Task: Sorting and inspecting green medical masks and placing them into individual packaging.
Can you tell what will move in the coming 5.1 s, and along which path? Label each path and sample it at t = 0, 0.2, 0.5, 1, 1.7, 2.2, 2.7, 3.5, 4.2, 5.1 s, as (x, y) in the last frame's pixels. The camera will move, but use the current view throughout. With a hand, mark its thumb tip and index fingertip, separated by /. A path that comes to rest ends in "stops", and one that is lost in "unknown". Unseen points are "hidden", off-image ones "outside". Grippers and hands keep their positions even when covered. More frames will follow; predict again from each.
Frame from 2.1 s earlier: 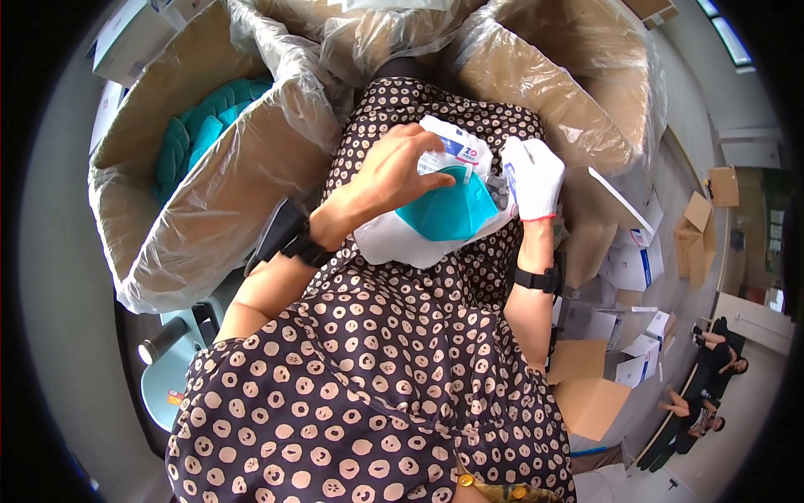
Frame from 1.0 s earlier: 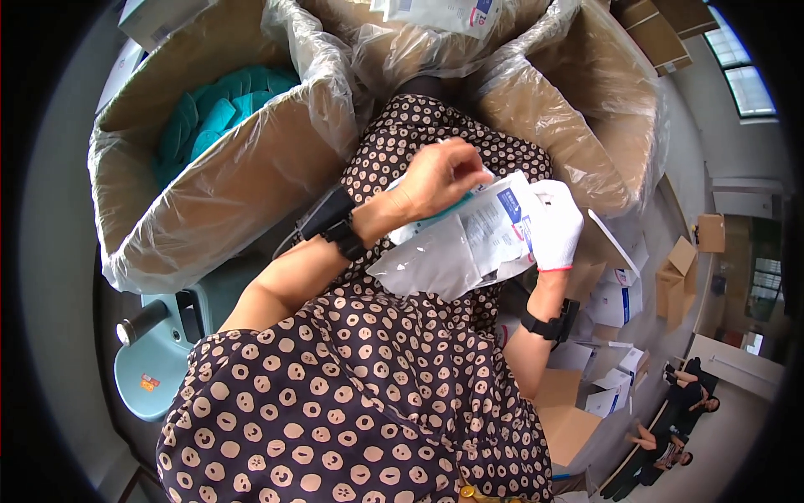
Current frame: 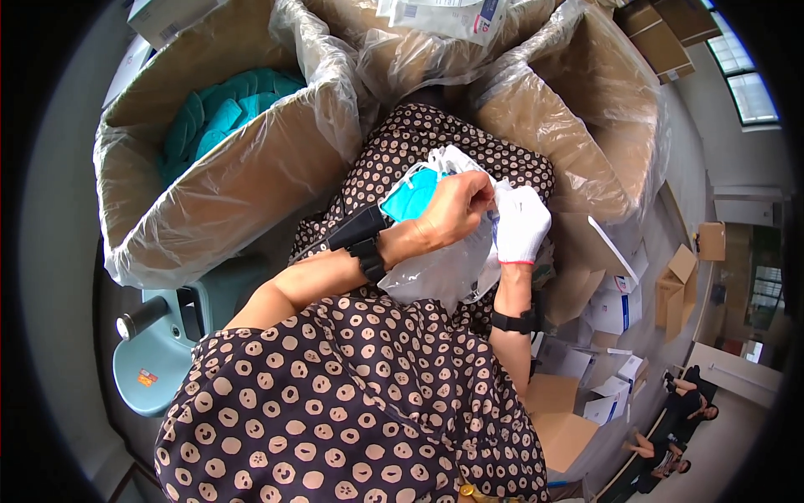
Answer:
stack of teal masks with white straps: (410, 196) (410, 196) (410, 196) (410, 196) (410, 196) (410, 196) (410, 196) (430, 186) (426, 197) (426, 197)
bunch of clear and white plastic mask wrappers: (450, 264) (458, 275) (446, 266) (449, 256) (458, 255) (467, 268) (444, 263) (589, 323) (513, 60) hidden
left hand: (487, 205)/(486, 199) (493, 241)/(497, 239) (358, 295)/(361, 286) (432, 178)/(428, 176) (471, 188)/(469, 174) (509, 220)/(509, 213) (410, 284)/(404, 274) (414, 157)/(410, 151) (488, 52)/(486, 36) (437, 45)/(430, 41)
right hand: (499, 192)/(503, 199) (524, 185)/(527, 198) (551, 195)/(552, 206) (511, 183)/(515, 187) (535, 209)/(531, 206) (524, 211)/(526, 211) (536, 203)/(536, 205) (600, 249)/(596, 239) (539, 156)/(520, 149) (518, 193)/(511, 191)

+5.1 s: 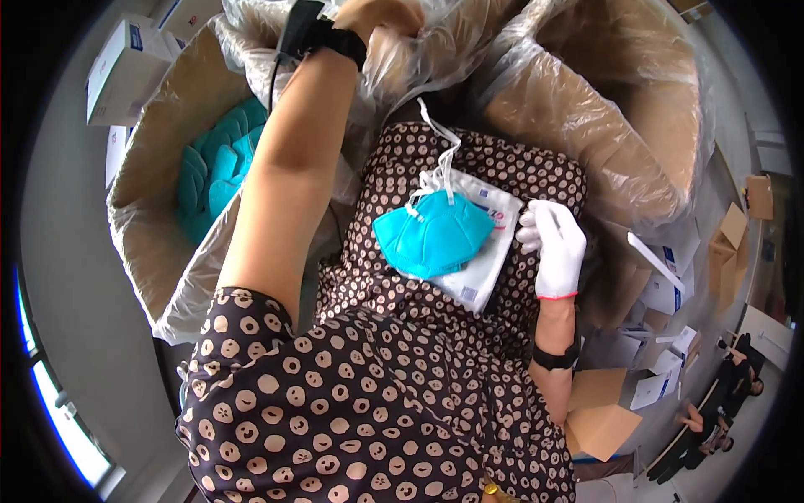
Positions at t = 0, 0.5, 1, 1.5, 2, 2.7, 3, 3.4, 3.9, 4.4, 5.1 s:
stack of teal masks with white straps: (433, 234) (429, 239) (445, 248) (432, 270) (448, 266) (517, 268) (504, 280) (482, 286) (458, 248) (454, 255) (451, 255)
left hand: (419, 29)/(412, 25) (389, 190)/(369, 189) (411, 238)/(418, 242) (444, 273)/(428, 256) (412, 266)/(399, 260) (511, 267)/(513, 228) (478, 158)/(473, 139) (425, 145)/(448, 133) (461, 99)/(458, 91) (451, 99)/(446, 91) (464, 100)/(457, 92)
right hand: (541, 209)/(533, 205) (459, 232)/(474, 201) (487, 239)/(498, 246) (470, 259)/(492, 233) (506, 267)/(511, 254) (525, 233)/(533, 211) (528, 234)/(521, 226) (499, 240)/(494, 233) (464, 209)/(487, 174) (440, 230)/(447, 180) (427, 222)/(434, 192)

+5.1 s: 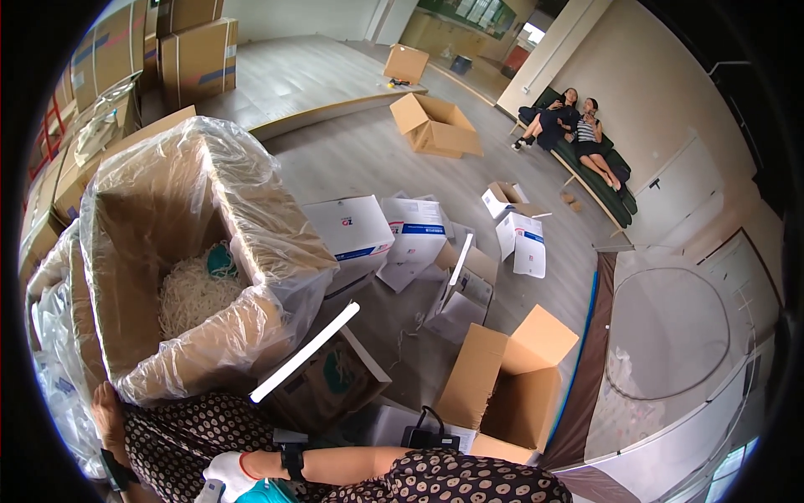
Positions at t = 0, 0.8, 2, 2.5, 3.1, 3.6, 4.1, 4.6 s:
stack of teal masks with white straps: (266, 494) (266, 496) (268, 488) outside outside outside outside outside
left hand: (173, 396)/(167, 392) (179, 393)/(173, 390) (186, 400)/(181, 400) (175, 447)/(161, 440) (194, 414)/(194, 412) (228, 434)/(218, 424) (200, 427)/(195, 417) (230, 480)/(218, 469)
right hand: outside/(216, 483) (234, 501)/(222, 480) (218, 481)/(219, 470) (222, 498)/(228, 484) (233, 495)/(238, 479) (244, 494)/(249, 478) (237, 494)/(237, 477) (235, 477)/(236, 462)

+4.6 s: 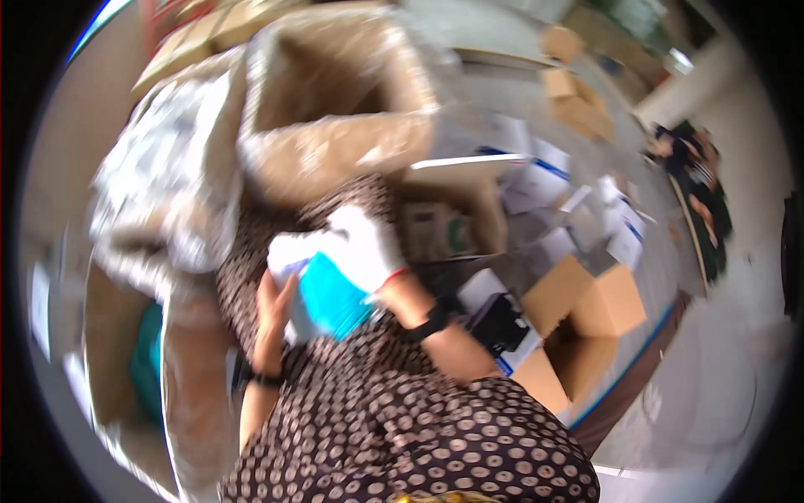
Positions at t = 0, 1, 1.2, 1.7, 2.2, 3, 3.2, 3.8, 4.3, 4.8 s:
stack of teal masks with white straps: (333, 296) (355, 293) (362, 302) (341, 304) (312, 295) (286, 304) (289, 305) (305, 296) (292, 290) (263, 299)
left hand: (295, 278)/(289, 267) (346, 275)/(337, 258) (349, 285)/(339, 265) (337, 281)/(335, 253) (310, 267)/(316, 232) (294, 281)/(305, 234) (300, 276)/(306, 230) (314, 263)/(317, 224) (292, 259)/(296, 221) (274, 268)/(287, 227)
right hand: (325, 243)/(334, 234) (367, 239)/(361, 244) (365, 252)/(357, 261) (356, 293)/(358, 255) (377, 300)/(377, 305) (405, 271)/(402, 271) (384, 266)/(382, 254) (335, 301)/(336, 266) (340, 297)/(341, 295) (374, 280)/(376, 229)

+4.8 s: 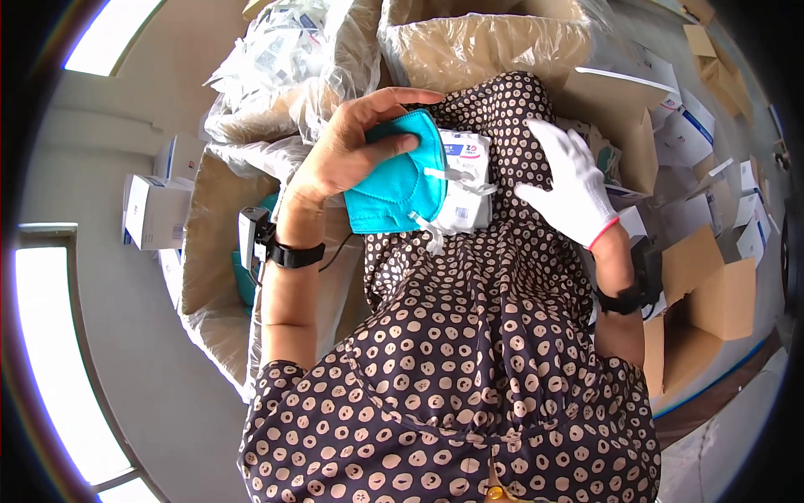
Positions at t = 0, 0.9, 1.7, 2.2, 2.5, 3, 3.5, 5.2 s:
stack of teal masks with white straps: (396, 176) (439, 170) (336, 153) (442, 170) (420, 166) (427, 187) (436, 180) (444, 175)
left hand: (414, 144)/(434, 100) (448, 132)/(480, 88) (339, 105)/(356, 58) (457, 129)/(490, 90) (441, 137)/(462, 112) (447, 170)/(467, 150) (551, 202)/(547, 197) (525, 183)/(508, 194)
right hand: (525, 182)/(535, 123) (623, 171)/(602, 200) (508, 151)/(513, 98) (540, 180)/(537, 193) (586, 215)/(588, 236) (553, 221)/(545, 227) (551, 196)/(547, 216) (517, 199)/(516, 203)

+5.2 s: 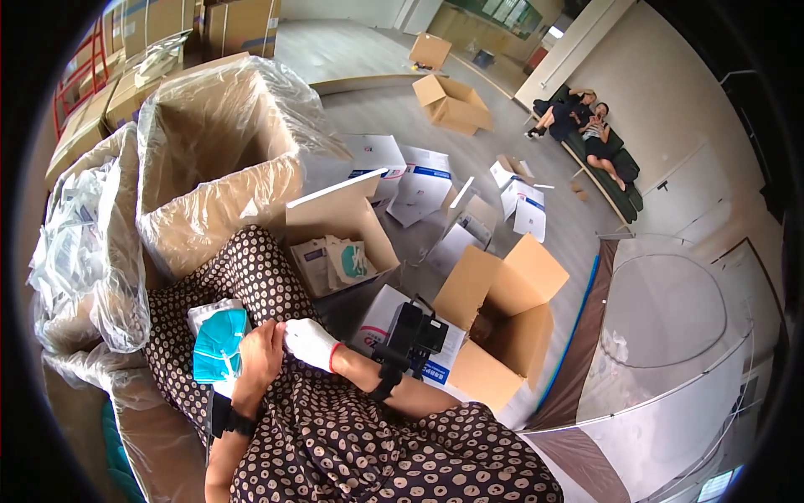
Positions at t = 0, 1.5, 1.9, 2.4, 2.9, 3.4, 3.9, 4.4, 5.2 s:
stack of teal masks with white straps: (219, 347) (203, 352) (204, 331) (208, 327) (196, 336) (204, 351) (207, 357) stops
left hand: (278, 324)/(271, 338) (236, 293)/(241, 313) (168, 272)/(176, 302) (168, 270)/(174, 291) (150, 272)/(159, 304) (265, 339)/(258, 351) (266, 365)/(257, 350) (314, 356)/(303, 336) (284, 335)/(283, 344)
right hand: (282, 338)/(283, 341) (244, 329)/(248, 332) (347, 306)/(344, 318) (450, 289)/(435, 282) (221, 372)/(220, 352) (292, 338)/(293, 347) (310, 343)/(311, 353) (311, 337)/(311, 348) (312, 319)/(306, 317)

